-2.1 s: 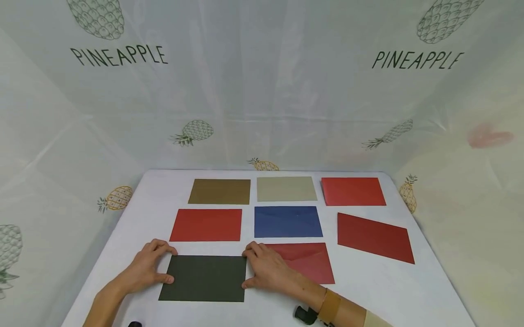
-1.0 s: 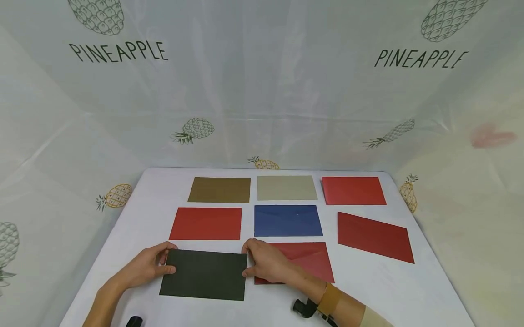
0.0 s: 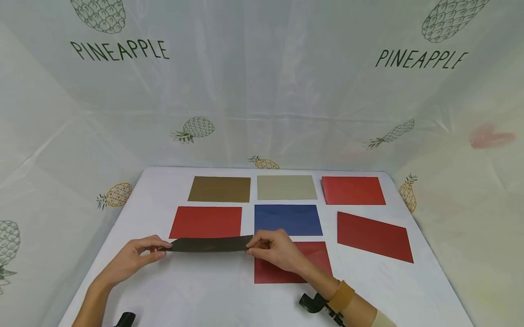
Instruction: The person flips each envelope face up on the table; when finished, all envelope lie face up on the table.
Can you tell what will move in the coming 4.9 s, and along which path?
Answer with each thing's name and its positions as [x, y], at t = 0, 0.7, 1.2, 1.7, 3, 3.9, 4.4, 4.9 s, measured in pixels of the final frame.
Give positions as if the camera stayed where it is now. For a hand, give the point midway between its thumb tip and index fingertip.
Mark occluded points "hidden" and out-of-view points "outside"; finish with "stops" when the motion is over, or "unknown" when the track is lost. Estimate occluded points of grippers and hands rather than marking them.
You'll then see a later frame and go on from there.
dark green envelope with gold emblem: [208, 244] [207, 234] [208, 234] [207, 235] [210, 258] [208, 280] [206, 285] [217, 264]
left hand: [163, 254] [163, 252] [165, 245] [163, 239] [173, 269] [202, 253] [209, 248] [193, 237]
right hand: [248, 257] [247, 258] [246, 252] [247, 245] [252, 239] [241, 245] [235, 246] [236, 250]

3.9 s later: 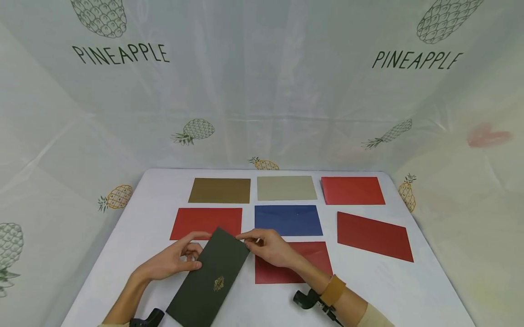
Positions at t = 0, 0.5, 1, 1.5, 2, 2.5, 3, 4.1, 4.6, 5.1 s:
dark green envelope with gold emblem: [209, 280] [207, 285] [217, 264] [219, 263] [219, 272] [209, 268] stops
left hand: [203, 254] [210, 248] [193, 238] [185, 243] [188, 254] [179, 255] [178, 257] [168, 229] stops
right hand: [242, 245] [235, 246] [236, 250] [235, 255] [232, 258] [235, 252] [237, 254] [239, 222] [239, 220] [239, 224]

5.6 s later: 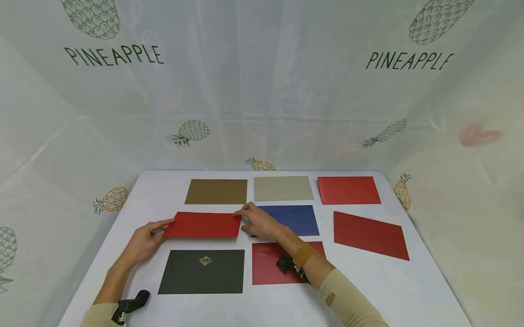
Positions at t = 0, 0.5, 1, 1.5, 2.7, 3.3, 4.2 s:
bright red envelope: [204, 225] [203, 223] [201, 215] [204, 219] [211, 229] [210, 227] [214, 218]
left hand: [167, 230] [164, 227] [163, 224] [165, 217] [186, 233] [191, 230] [194, 217]
right hand: [237, 224] [236, 221] [237, 219] [238, 211] [239, 204] [238, 205] [228, 211]

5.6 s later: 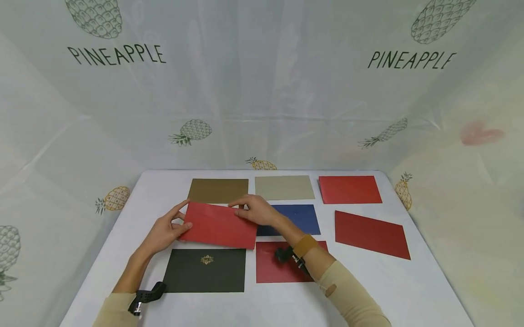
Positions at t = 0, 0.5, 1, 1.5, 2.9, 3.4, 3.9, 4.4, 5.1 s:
left hand: [189, 215] [183, 217] [184, 222] [184, 223] [184, 204] [185, 202] [183, 200] [185, 197] [180, 188]
right hand: [231, 212] [226, 211] [234, 217] [235, 219] [248, 199] [248, 199] [248, 201] [245, 200] [246, 184]

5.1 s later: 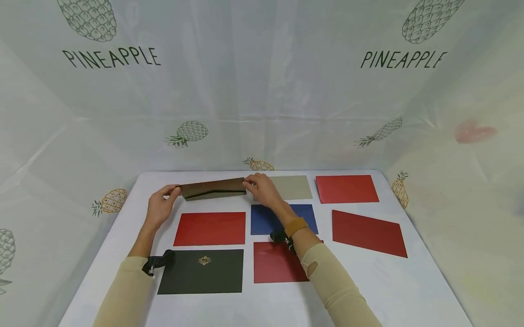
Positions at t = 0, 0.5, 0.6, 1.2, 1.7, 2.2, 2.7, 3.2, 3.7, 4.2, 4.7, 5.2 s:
gold envelope: [213, 189] [214, 192] [214, 193] [214, 191] [219, 184] [222, 183] [221, 187] [222, 202] [219, 212] [216, 201] [215, 188] [218, 186]
left hand: [177, 189] [178, 188] [179, 187] [180, 191] [187, 197] [194, 205] [199, 204] [195, 188] [193, 187] [183, 185] [180, 184] [186, 188]
right hand: [243, 185] [244, 184] [245, 184] [246, 182] [244, 180] [237, 182] [235, 185] [231, 191] [224, 197] [239, 201] [245, 196] [248, 187]

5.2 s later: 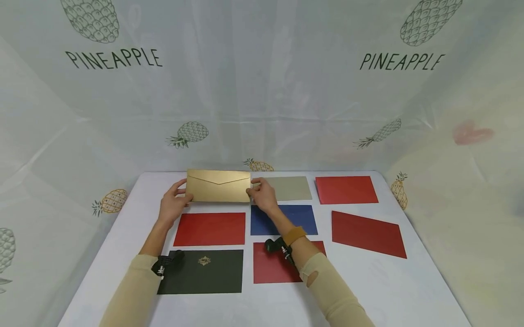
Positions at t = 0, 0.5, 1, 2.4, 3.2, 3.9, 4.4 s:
left hand: [186, 188] [185, 196] [190, 201] [251, 196] [254, 198] [253, 199] [250, 201]
right hand: [249, 188] [247, 193] [245, 200] [310, 190] [310, 189] [315, 188] [314, 187]

